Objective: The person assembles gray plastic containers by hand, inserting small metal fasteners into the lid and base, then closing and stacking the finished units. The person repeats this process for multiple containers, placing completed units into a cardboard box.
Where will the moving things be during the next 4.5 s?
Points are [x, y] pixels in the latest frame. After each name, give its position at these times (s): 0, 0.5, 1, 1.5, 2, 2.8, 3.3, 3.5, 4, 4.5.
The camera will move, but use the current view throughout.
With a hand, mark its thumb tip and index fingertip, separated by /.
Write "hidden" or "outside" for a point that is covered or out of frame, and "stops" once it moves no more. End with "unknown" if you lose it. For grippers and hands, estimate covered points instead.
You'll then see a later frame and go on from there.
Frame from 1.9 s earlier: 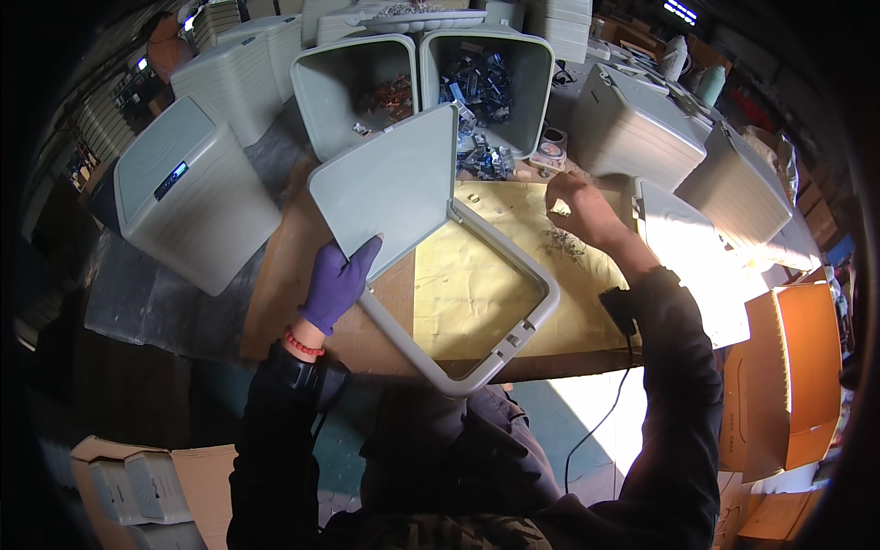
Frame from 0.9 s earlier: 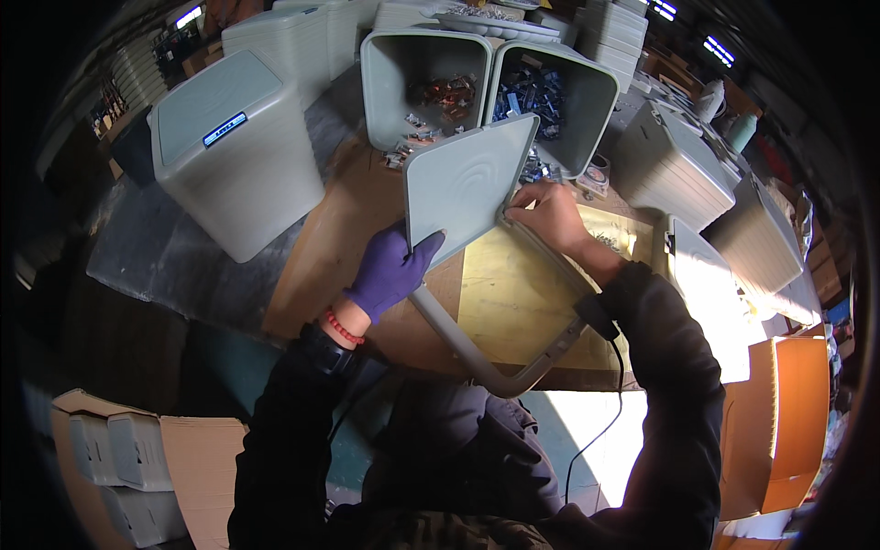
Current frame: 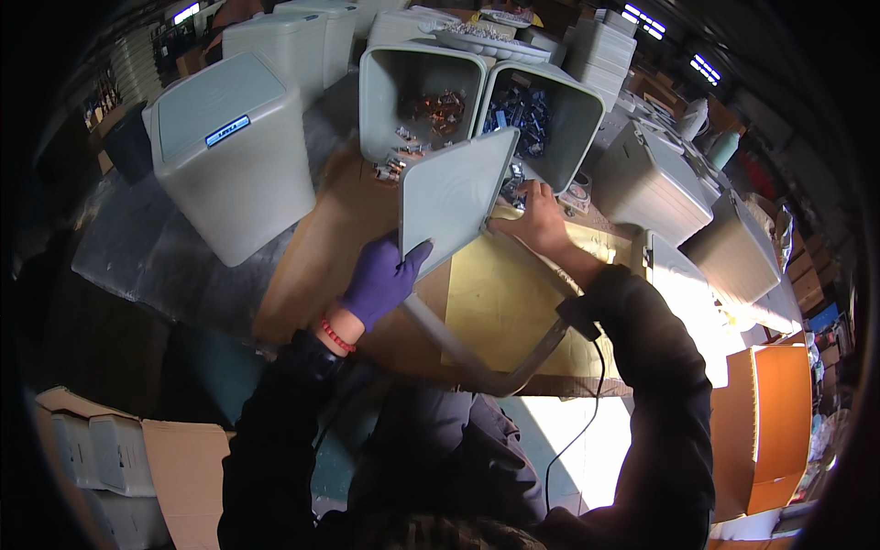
gray hinged lid with frame: [476, 250] [450, 236] [448, 232] [445, 229] [483, 277] [450, 294] [309, 181] [211, 97] stops
gray hinged lid with frame: [687, 300] [687, 300] [687, 300] [687, 300] [687, 300] [687, 300] [687, 300] [687, 300] [679, 280] [547, 356]
blue-black latch button: hidden hidden [483, 328] [466, 347] [439, 379] [474, 358] [339, 289] [226, 123] stops
left hand: [430, 246]/[423, 242] [399, 226]/[376, 201] [399, 230]/[391, 192] [479, 356]/[476, 326] [453, 373]/[431, 349] [479, 413]/[465, 339] [323, 300]/[303, 252] [213, 151]/[198, 111] [282, 170]/[276, 114] [425, 425]/[475, 338]
right hand: [505, 213]/[525, 189] [538, 189]/[547, 185] [512, 331]/[501, 319] [496, 360]/[492, 324] [451, 412]/[501, 324] [562, 317]/[547, 275] [600, 345]/[596, 278] [657, 299]/[675, 268] [709, 324]/[719, 315] [606, 295]/[611, 273]

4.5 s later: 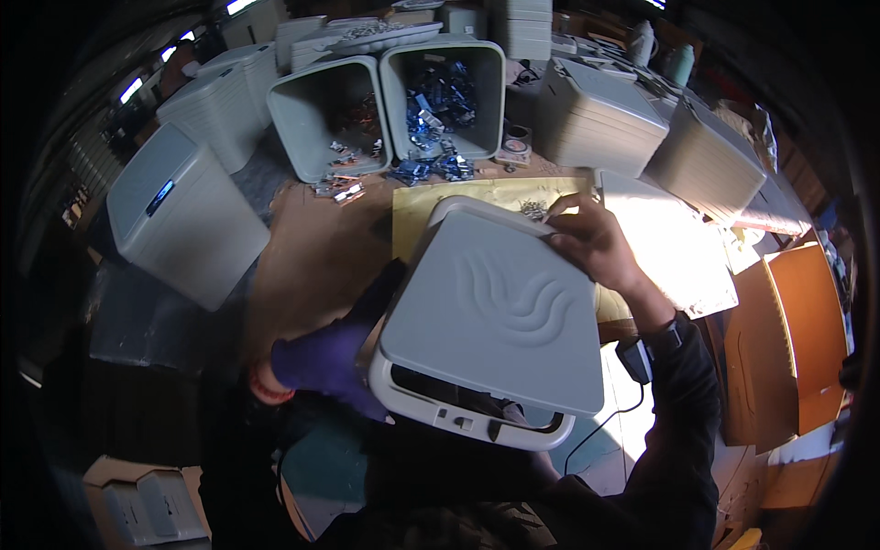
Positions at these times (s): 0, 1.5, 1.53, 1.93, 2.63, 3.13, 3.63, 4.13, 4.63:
gray hinged lid with frame: [492, 319] [402, 254] [402, 253] [401, 252] [396, 254] [396, 249] [392, 253] [395, 250] [400, 249]
small metal spring fastener: hidden hidden hidden hidden hidden hidden [521, 218] [429, 211] [422, 211]
left hand: [386, 412]/[414, 319] [344, 252]/[340, 236] [345, 252]/[342, 237] [346, 253]/[344, 239] [335, 250]/[340, 241] [356, 259]/[351, 251] [347, 256]/[347, 251] [352, 256]/[350, 248] [356, 256]/[351, 245]
right hand: [556, 240]/[553, 216] [374, 283]/[375, 277] [371, 284]/[371, 278] [368, 286]/[366, 282] [364, 297]/[364, 290] [497, 211]/[495, 201] [520, 218]/[518, 209] [440, 210]/[433, 208] [427, 211]/[426, 205]

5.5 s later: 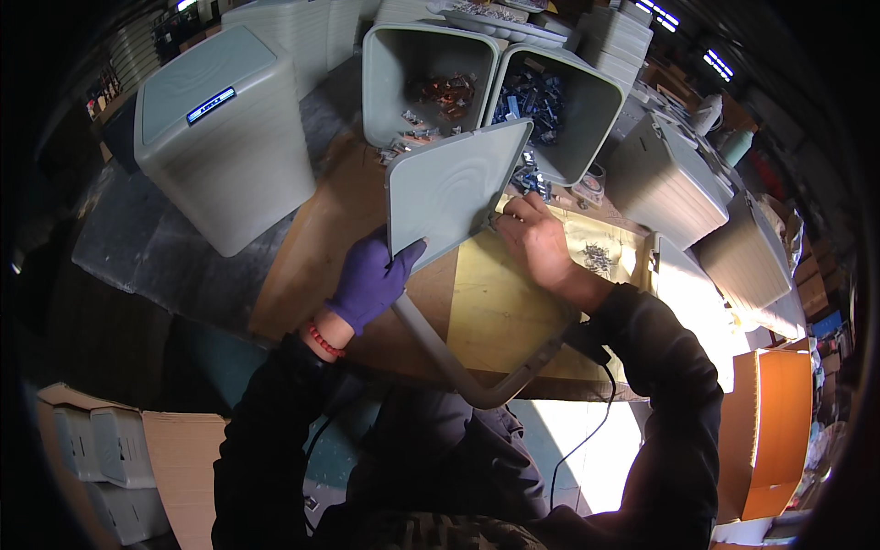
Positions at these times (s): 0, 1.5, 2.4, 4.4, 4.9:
gray hinged lid with frame: [473, 254] [443, 228] [442, 226] [435, 242] [435, 242]
blue-black latch button: hidden [550, 185] [480, 321] [476, 349] [476, 349]
left hand: [423, 245]/[417, 230] [396, 227]/[380, 217] [505, 353]/[486, 271] [364, 263]/[355, 194] [334, 180]/[323, 127]
right hand: [506, 227]/[500, 222] [546, 188]/[556, 177] [493, 320]/[486, 310] unknown

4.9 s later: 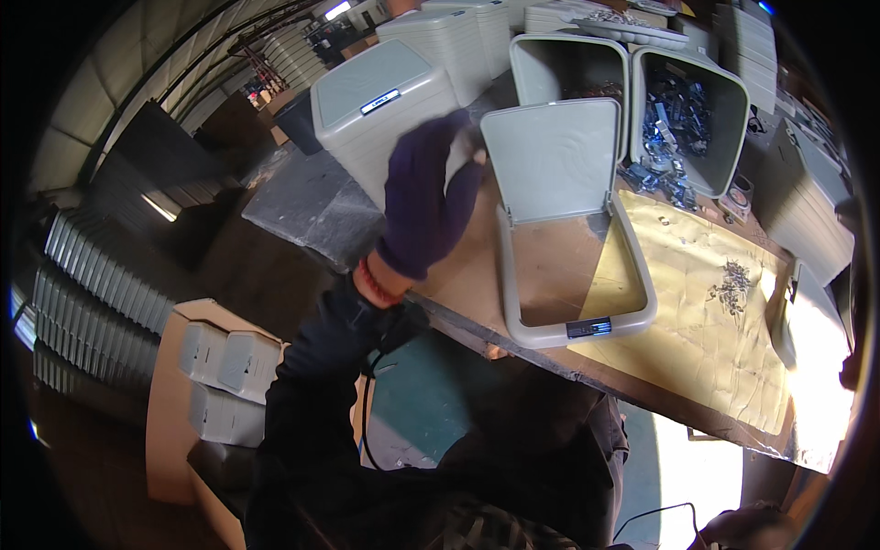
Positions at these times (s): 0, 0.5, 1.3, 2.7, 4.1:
gray hinged lid with frame: [564, 223] [573, 271] [360, 71] [373, 80] [373, 80]
gray hinged lid with frame: [817, 344] [817, 344] [817, 344] [605, 282] [641, 268]
blue-black latch button: [588, 329] [597, 335] [383, 97] [374, 91] [374, 91]
small metal spring fastener: hidden hidden hidden [723, 282] [569, 276]
left hand: [480, 162]/[467, 120] [580, 325]/[581, 253] [380, 134]/[364, 101] [569, 242]/[569, 233] [580, 240]/[580, 243]

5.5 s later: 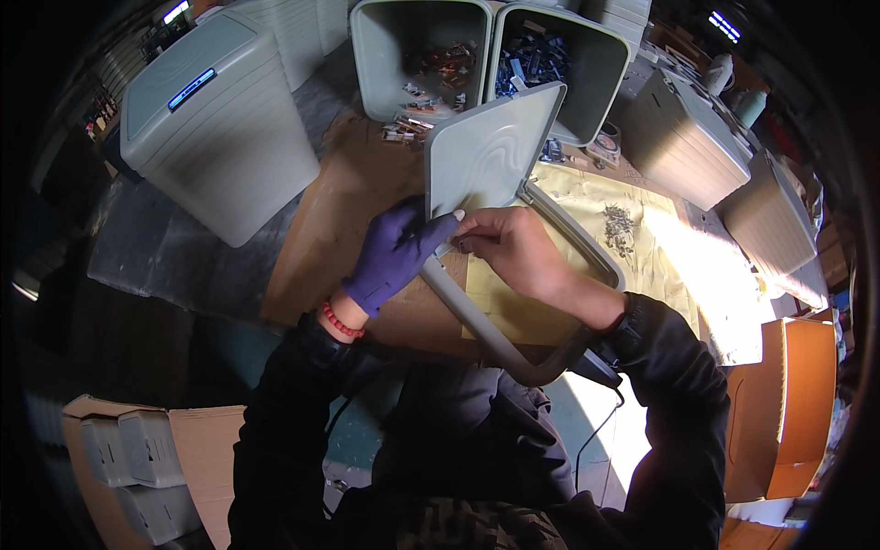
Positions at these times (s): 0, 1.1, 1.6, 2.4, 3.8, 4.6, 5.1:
small metal spring fastener: [452, 242] [436, 252] [437, 260] hidden hidden hidden hidden
left hand: [449, 218]/[451, 211] [446, 218]/[446, 211] [443, 218]/[442, 209] [426, 213]/[423, 209] [453, 218]/[449, 213] [457, 220]/[449, 215] [454, 219]/[445, 221]
right hand: [465, 244]/[455, 238] [445, 251]/[446, 245] [441, 257]/[471, 226] [586, 243]/[599, 237] [532, 193]/[528, 184] stops

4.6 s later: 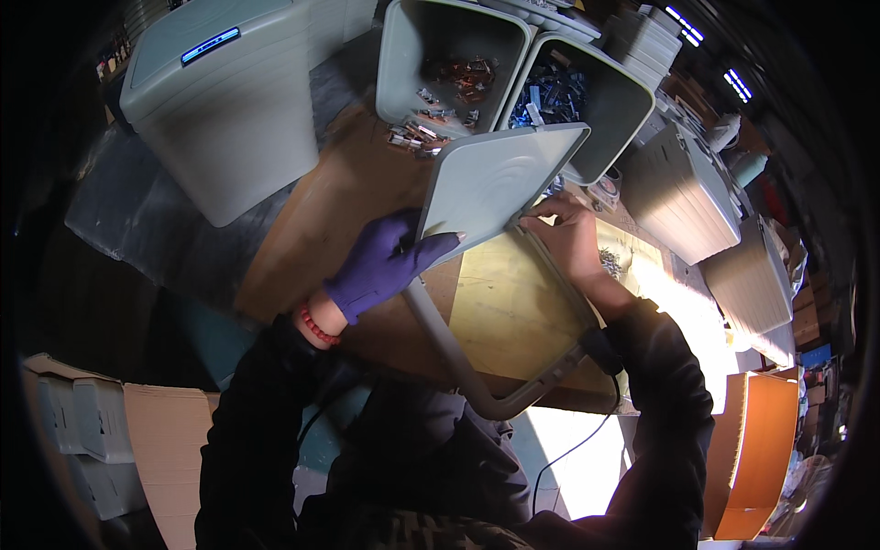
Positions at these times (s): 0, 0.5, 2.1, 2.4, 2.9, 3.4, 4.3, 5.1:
gray hinged lid with frame: [503, 258] [504, 258] [471, 224] [474, 223] [468, 228] [443, 215] [459, 266] [416, 282]
blue-black latch button: hidden hidden [547, 167] [572, 166] [508, 337] hidden hidden [440, 377]
left hand: [456, 241]/[447, 234] [452, 239]/[441, 239] [402, 194]/[390, 181] [395, 191]/[382, 176] [343, 210]/[337, 168] [499, 371]/[485, 310] [436, 431]/[407, 387] [425, 399]/[414, 340]
right hand: [527, 223]/[531, 219] [530, 227]/[529, 220] [552, 180]/[555, 160] [571, 175]/[570, 154] [521, 331]/[517, 325] [506, 351]/[512, 298] [443, 424]/[482, 354] [541, 356]/[553, 286]

